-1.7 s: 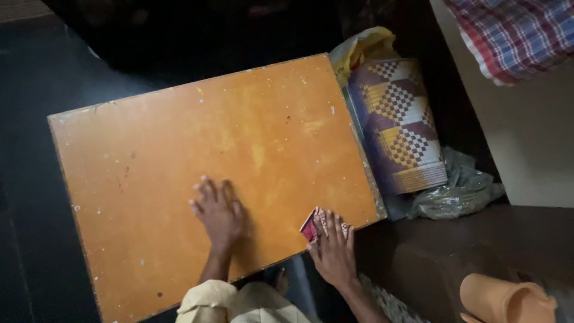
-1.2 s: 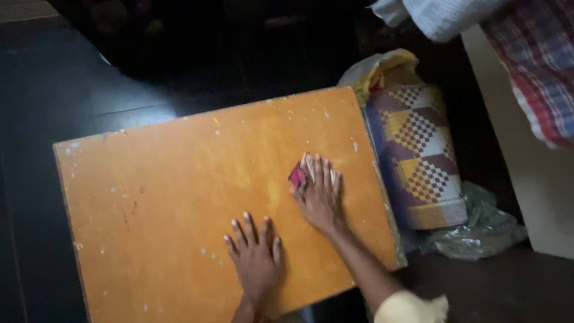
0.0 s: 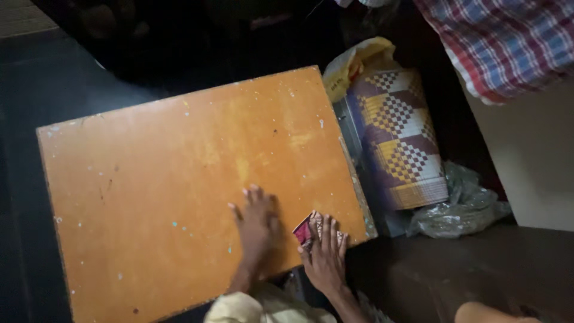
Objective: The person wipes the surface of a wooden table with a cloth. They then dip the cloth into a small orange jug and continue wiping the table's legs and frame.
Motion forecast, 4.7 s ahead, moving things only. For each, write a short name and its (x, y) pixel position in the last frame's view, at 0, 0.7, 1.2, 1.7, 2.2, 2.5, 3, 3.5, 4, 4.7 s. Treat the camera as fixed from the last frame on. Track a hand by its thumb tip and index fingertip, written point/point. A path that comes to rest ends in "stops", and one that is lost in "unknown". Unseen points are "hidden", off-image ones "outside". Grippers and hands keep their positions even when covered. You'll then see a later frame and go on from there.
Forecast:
patterned pink and beige cloth: (318, 230) (273, 78) (291, 162) (331, 228) (296, 98) (291, 65) (314, 191) (337, 213) (299, 85) (326, 143)
left hand: (269, 215)/(263, 193) (281, 221)/(272, 196) (278, 218)/(271, 195) (277, 219)/(270, 197) (282, 216)/(274, 193) (282, 215)/(273, 192) (280, 219)/(272, 195) (306, 212)/(295, 191) (310, 219)/(299, 197) (308, 219)/(299, 197)
right hand: (300, 246)/(315, 217) (256, 91)/(271, 66) (278, 178)/(288, 149) (311, 242)/(330, 214) (279, 115)/(296, 85) (272, 78)/(288, 51) (302, 207)/(312, 179) (318, 226)/(335, 198) (282, 100)/(299, 70) (309, 157)/(327, 129)

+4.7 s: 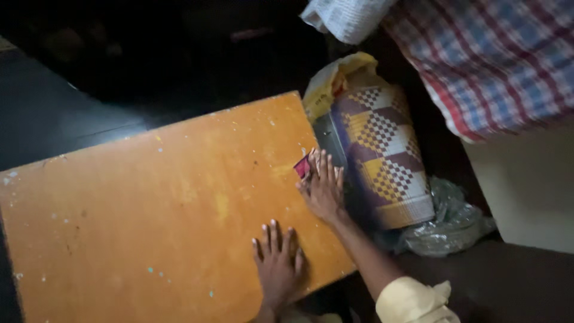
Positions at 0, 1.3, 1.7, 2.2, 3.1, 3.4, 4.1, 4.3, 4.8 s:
patterned pink and beige cloth: (315, 168) (248, 292) (159, 298) (231, 306) outside outside outside outside outside
small orange plastic jug: outside outside outside outside outside outside (362, 315) (296, 304) outside
left hand: (299, 250)/(289, 227) (220, 313)/(230, 295) (161, 306)/(150, 299) (218, 302)/(225, 301) outside outside outside/(338, 321) outside outside
right hand: (298, 183)/(315, 154) (267, 274)/(248, 276) (157, 298)/(155, 283) (240, 302)/(241, 284) outside outside outside outside outside

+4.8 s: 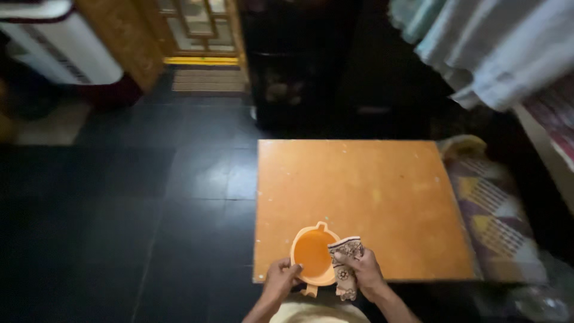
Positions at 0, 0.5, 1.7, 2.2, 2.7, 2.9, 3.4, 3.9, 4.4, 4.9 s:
patterned pink and beige cloth: (346, 266) (267, 251) (219, 212) (232, 214) (240, 203) (236, 206) (236, 195) (225, 196) (246, 231) (258, 211)
small orange plastic jug: (317, 255) (247, 255) (208, 203) (221, 205) (227, 187) stops
left hand: (299, 266)/(301, 268) (233, 268)/(240, 268) (197, 209)/(197, 212) (211, 207)/(213, 210) (205, 210)/(208, 197) (209, 203)/(213, 193) (229, 201)/(233, 196) (224, 201)/(228, 196) (263, 238)/(275, 240) (261, 209)/(269, 209)
right hand: (336, 255)/(335, 250) (259, 248)/(262, 238) (220, 208)/(224, 204) (234, 207)/(235, 206) (242, 200)/(246, 200) (238, 199)/(245, 200) (237, 191)/(247, 192) (225, 194)/(239, 194) (247, 227)/(257, 228) (259, 209)/(266, 207)

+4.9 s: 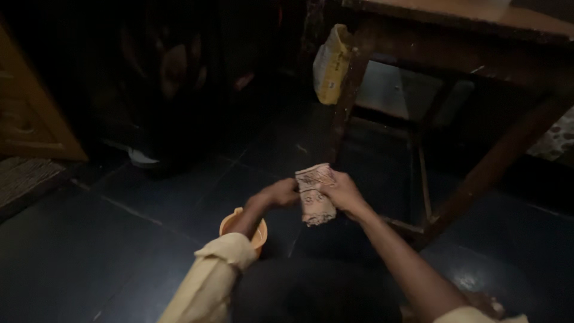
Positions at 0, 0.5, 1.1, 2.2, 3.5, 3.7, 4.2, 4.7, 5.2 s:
patterned pink and beige cloth: (316, 194) (316, 202) (267, 239) (273, 229) (231, 285) (241, 274) (270, 248) (356, 225) (565, 111)
small orange plastic jug: (243, 232) (243, 232) (243, 232) (237, 246) (276, 270) stops
left hand: (307, 195)/(306, 191) (300, 197)/(304, 193) (219, 260)/(207, 250) (230, 246)/(218, 236) (220, 282)/(228, 278) (228, 269)/(238, 264) (263, 239)/(272, 235) (358, 215)/(357, 206) (385, 104)/(368, 82)
right hand: (319, 185)/(318, 179) (317, 190)/(314, 183) (267, 233)/(265, 226) (275, 230)/(273, 221) (268, 259)/(271, 258) (247, 265)/(248, 259) (281, 244)/(277, 230) (369, 221)/(353, 215) (535, 124)/(534, 120)

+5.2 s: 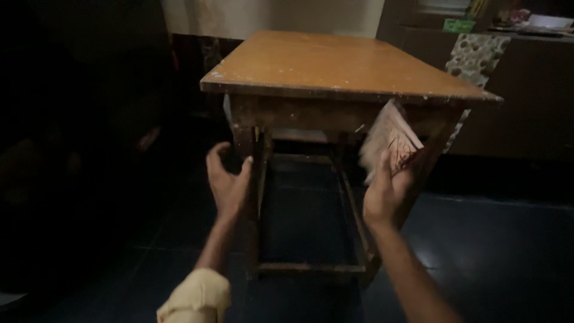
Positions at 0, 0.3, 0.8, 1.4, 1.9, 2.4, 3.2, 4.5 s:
patterned pink and beige cloth: (389, 144) (356, 100) (270, 80) (422, 96) (270, 77) (461, 88) (265, 79) (259, 73)
left hand: (253, 163)/(230, 145) (259, 143)/(252, 133) (275, 135)/(264, 128) (279, 137)/(270, 129) (275, 129)/(265, 117) (277, 138)/(270, 124) (273, 133)/(264, 124) (261, 130)/(251, 122)
right hand: (374, 158)/(373, 153) (350, 122)/(339, 90) (260, 108)/(243, 77) (398, 118)/(407, 81) (260, 97)/(249, 73) (435, 102)/(459, 75) (255, 99)/(235, 77) (239, 93)/(219, 72)

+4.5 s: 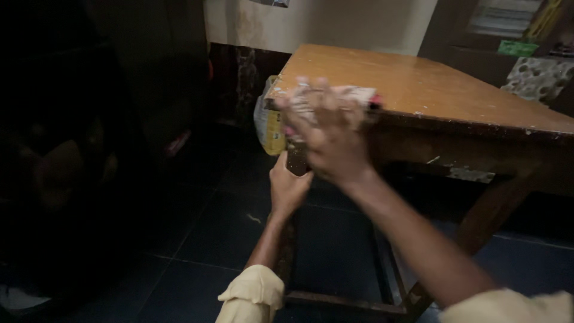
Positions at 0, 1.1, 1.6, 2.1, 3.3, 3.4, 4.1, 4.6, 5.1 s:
patterned pink and beige cloth: (325, 106) outside (378, 115) (401, 121) (384, 148) (337, 146) (487, 170) (459, 160) (333, 148)
left hand: (314, 165)/(301, 155) (320, 175)/(313, 163) (327, 171)/(315, 159) (322, 173)/(311, 154) (323, 172)/(312, 160) (320, 171)/(307, 163) (322, 181)/(314, 168) (327, 181)/(318, 168) (323, 179)/(312, 154)
right hand: (298, 125)/(282, 103) (531, 169)/(566, 128) (354, 136)/(352, 95) (388, 135)/(374, 106) (358, 157)/(357, 135) (318, 158)/(309, 136) (456, 190)/(450, 159) (404, 185)/(416, 146) (323, 179)/(314, 147)

